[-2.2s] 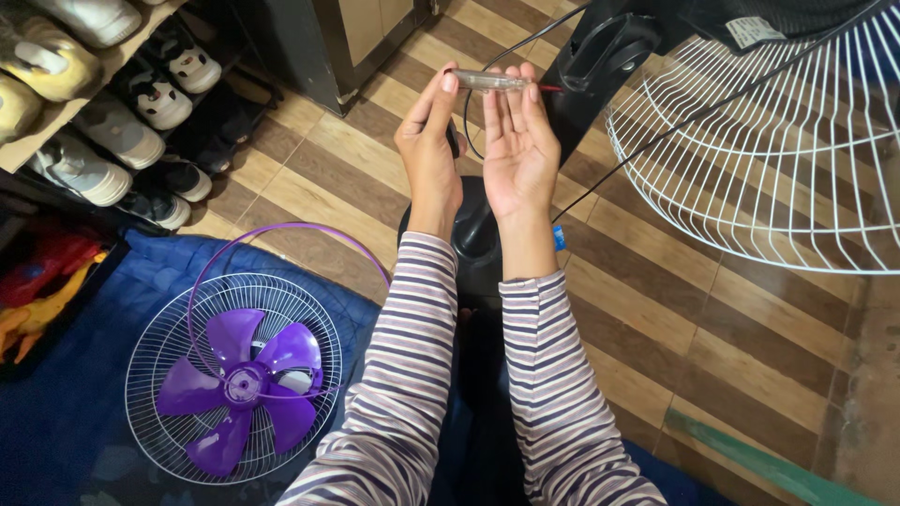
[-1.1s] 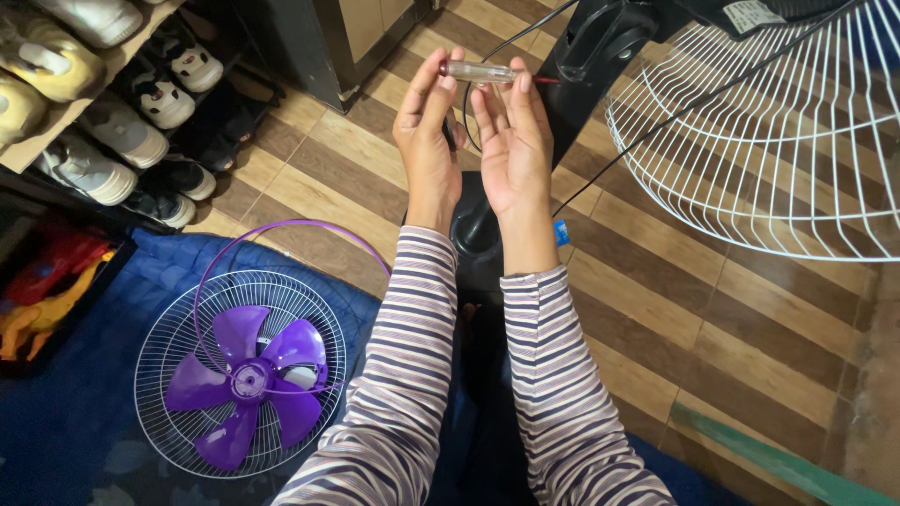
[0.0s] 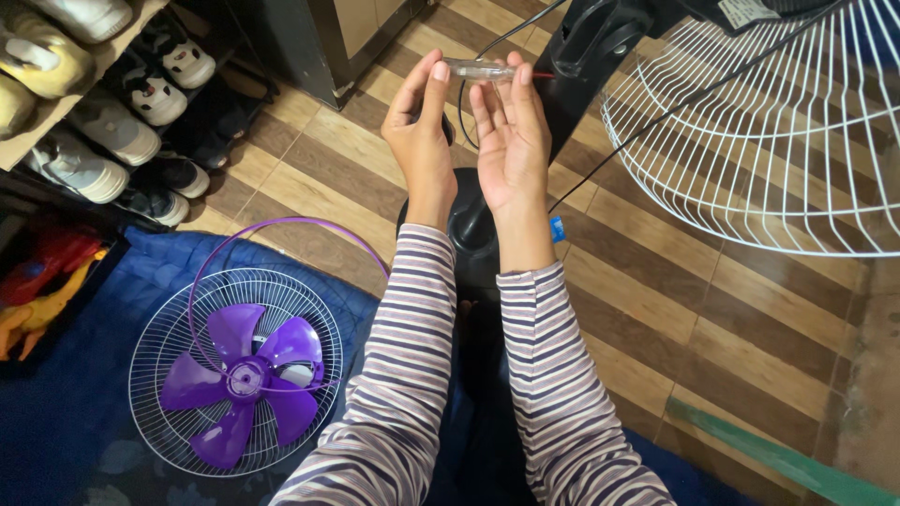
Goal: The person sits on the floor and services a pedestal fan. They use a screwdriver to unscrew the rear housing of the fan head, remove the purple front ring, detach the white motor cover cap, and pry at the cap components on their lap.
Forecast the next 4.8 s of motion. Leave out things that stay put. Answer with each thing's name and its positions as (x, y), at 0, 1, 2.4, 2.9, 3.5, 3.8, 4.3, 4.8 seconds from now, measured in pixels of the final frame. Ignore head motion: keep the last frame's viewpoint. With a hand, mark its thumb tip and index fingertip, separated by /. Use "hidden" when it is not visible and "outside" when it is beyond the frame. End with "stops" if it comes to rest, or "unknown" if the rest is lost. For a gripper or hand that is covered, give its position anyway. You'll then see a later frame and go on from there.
clear-handled screwdriver with red shaft: (491, 72) (472, 66) (595, 157) (519, 172) (570, 175) (627, 161) (664, 144) (664, 131)
small black plastic knob: (447, 129) (422, 120) hidden (508, 179) (549, 178) (585, 175) (603, 154) (604, 155)
left hand: (439, 70)/(435, 53) (412, 65)/(415, 56) (555, 149)/(578, 137) (512, 120)/(535, 136) (561, 122)/(595, 126) (615, 112)/(650, 106) (636, 93)/(667, 81) (633, 97)/(664, 83)
right hand: (528, 79)/(512, 57) (493, 70)/(483, 68) (611, 180)/(615, 166) (590, 114)/(618, 99) (581, 186)/(610, 182) (626, 186)/(650, 187) (664, 164)/(689, 152) (670, 151)/(694, 136)

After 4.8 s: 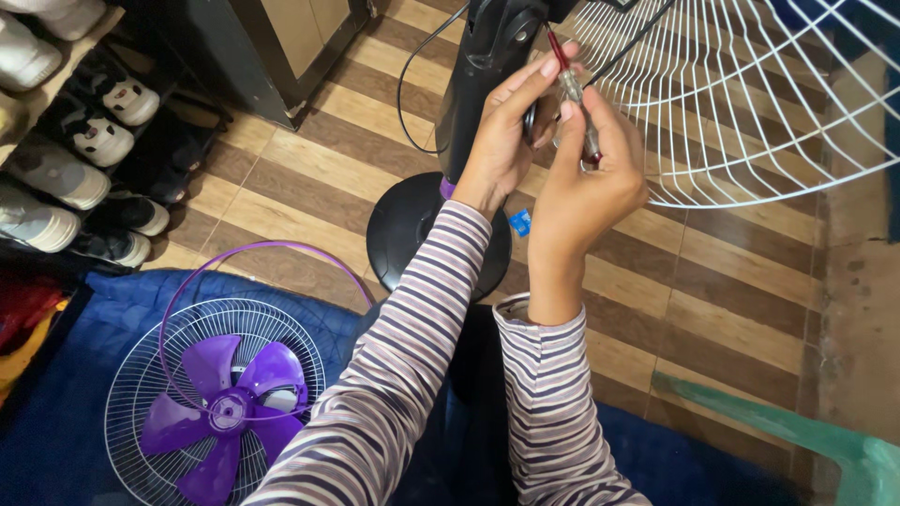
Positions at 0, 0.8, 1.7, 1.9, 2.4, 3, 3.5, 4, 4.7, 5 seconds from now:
clear-handled screwdriver with red shaft: (572, 94) (565, 85) (565, 80) (565, 83) (570, 79) (572, 80) (573, 79) (574, 69) (582, 68) (571, 67)
small black plastic knob: (530, 124) (521, 119) (524, 125) (520, 129) (525, 124) (528, 126) (527, 125) (532, 117) (530, 112) (526, 103)
left hand: (545, 68)/(572, 53) (549, 72)/(573, 75) (557, 88)/(581, 83) (550, 83)/(577, 80) (558, 76)/(586, 75) (560, 78)/(593, 73) (561, 74)/(593, 75) (566, 66)/(596, 74) (566, 59)/(601, 59) (552, 48)/(587, 54)
right hand: (574, 110)/(592, 94) (562, 130)/(590, 114) (553, 131)/(591, 115) (573, 115)/(571, 133) (566, 118)/(592, 114) (568, 120)/(595, 109) (583, 100)/(581, 117) (572, 114)/(585, 91) (582, 98)/(605, 81) (558, 108)/(586, 69)

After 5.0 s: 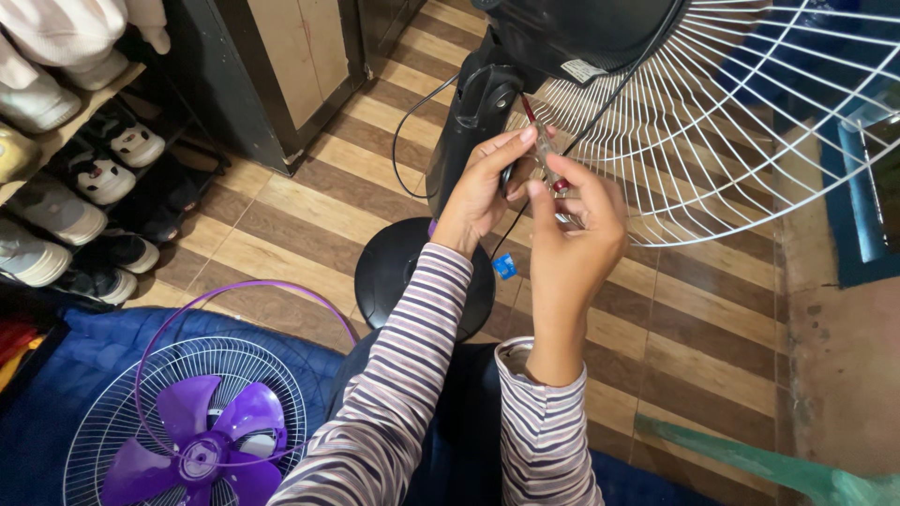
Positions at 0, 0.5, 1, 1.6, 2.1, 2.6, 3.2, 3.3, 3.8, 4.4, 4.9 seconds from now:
small black plastic knob: (506, 174) (507, 168) (506, 154) (512, 151) stops
left hand: (527, 130)/(556, 134) (524, 119)/(553, 121) (516, 102)/(536, 103) (518, 101)/(528, 94) stops
right hand: (536, 179)/(557, 149) (544, 177)/(561, 158) (544, 190)/(564, 166) (554, 178)/(546, 181) (566, 177)/(586, 160) (564, 176)/(555, 186) (539, 190)/(565, 178) (544, 187)/(566, 172) (567, 184)/(587, 163) (568, 181)/(578, 170) (553, 173)/(577, 166)

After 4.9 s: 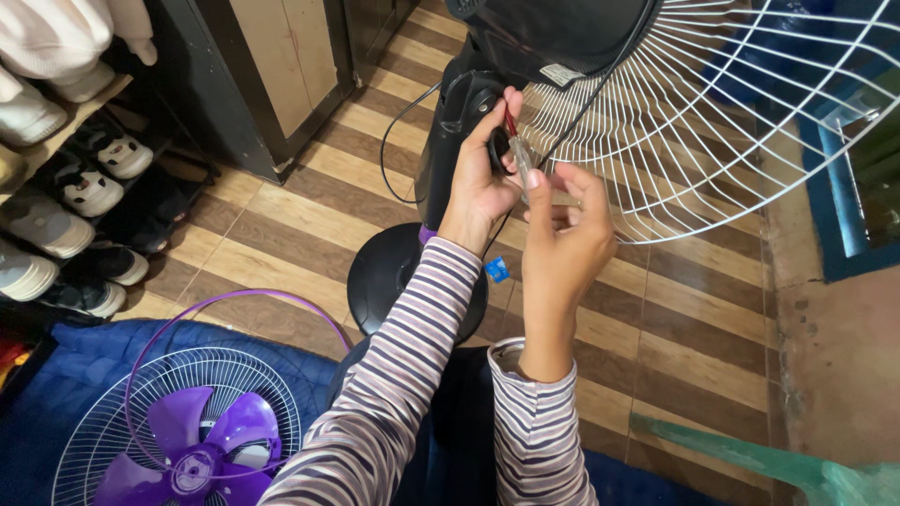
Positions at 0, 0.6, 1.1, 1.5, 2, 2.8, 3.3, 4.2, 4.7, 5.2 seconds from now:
clear-handled screwdriver with red shaft: (520, 152) (532, 151) (523, 152) (527, 150) (500, 200) (530, 145) (545, 143) (542, 138) (525, 125) (523, 117)
small black plastic knob: (498, 150) (503, 151) (500, 151) (502, 149) (475, 184) (425, 179) hidden hidden hidden hidden
left hand: (500, 105)/(509, 91) (506, 104)/(515, 92) (503, 107)/(515, 92) (505, 105)/(517, 92) (490, 139)/(510, 135) (452, 161)/(420, 122) (473, 171)/(443, 116) (472, 171)/(446, 116) (467, 172)/(446, 120) (461, 175)/(445, 125)
right hand: (536, 173)/(560, 165) (538, 186)/(552, 166) (533, 181)/(548, 159) (525, 189)/(540, 162) (488, 244)/(494, 227) (507, 174)/(526, 147) (532, 168)/(557, 141) (529, 165)/(554, 138) (505, 148)/(533, 127) (494, 132)/(533, 115)

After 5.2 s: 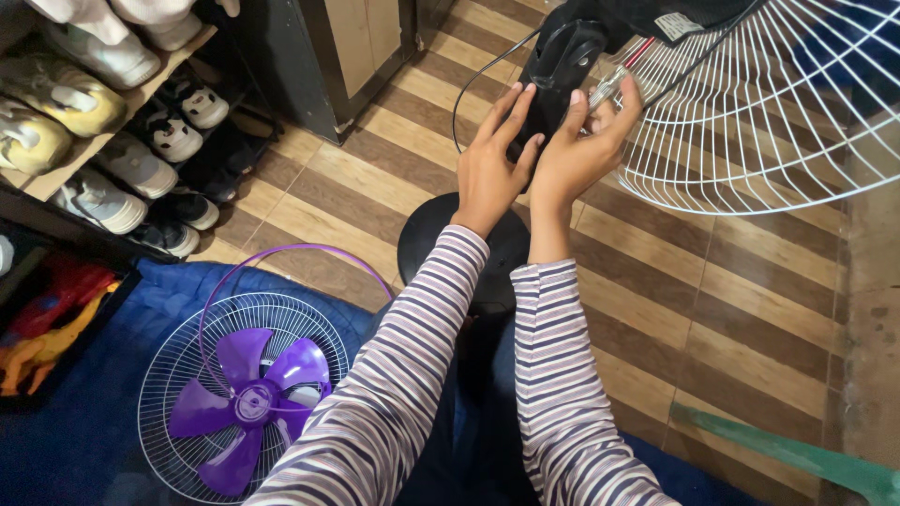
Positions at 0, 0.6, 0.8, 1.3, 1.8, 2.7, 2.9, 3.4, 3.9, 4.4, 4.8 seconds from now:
clear-handled screwdriver with red shaft: (615, 77) (618, 74) (622, 72) (612, 83) (551, 143) (604, 86) (595, 90) (595, 92) (592, 91) (598, 84) (605, 87)
left hand: (541, 139)/(532, 84) (538, 148)/(529, 91) (535, 151)/(529, 91) (537, 150)/(530, 88) (543, 128)/(534, 95) (529, 127)/(522, 126) (528, 125)/(518, 127) (527, 128)/(520, 127) (528, 127)/(521, 128) (524, 128)/(517, 129) (526, 135)/(519, 134)
right hand: (581, 94)/(627, 75) (590, 90)/(638, 67) (593, 92)/(636, 70) (582, 105)/(619, 87) (549, 149)/(555, 138) (582, 110)/(609, 89) (574, 114)/(602, 91) (573, 116)/(603, 96) (569, 115)/(599, 91) (574, 106)/(604, 86) (579, 104)/(611, 88)

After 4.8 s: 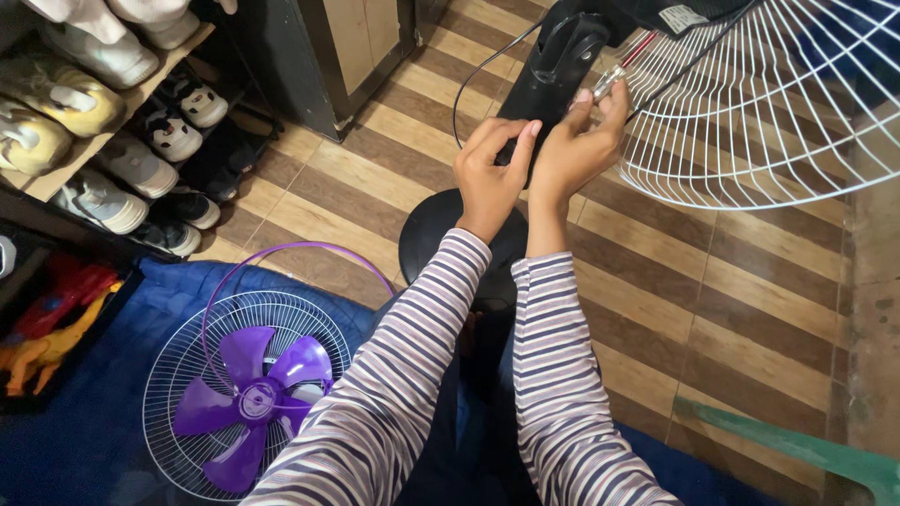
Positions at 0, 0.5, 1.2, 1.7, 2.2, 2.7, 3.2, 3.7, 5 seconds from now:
clear-handled screwdriver with red shaft: (613, 76) (623, 69) (597, 83) (605, 86) (545, 123) (502, 164) (516, 152) (508, 150) (324, 238)
small black plastic knob: (505, 152) hidden hidden hidden (501, 129) (483, 137) (467, 145) (452, 151) hidden
left hand: (534, 125)/(527, 124) (546, 137)/(545, 119) (543, 129)/(543, 110) (533, 121)/(536, 110) (535, 109)/(528, 92) (479, 115)/(498, 121) (461, 93)/(478, 91) (447, 92)/(460, 109) (353, 254)/(348, 242)
right hand: (588, 94)/(620, 77) (601, 89)/(636, 69) (578, 109)/(605, 83) (582, 113)/(609, 93) (555, 147)/(555, 132) (518, 165)/(509, 164) (533, 152)/(514, 154) (521, 149)/(507, 151) (362, 276)/(341, 235)

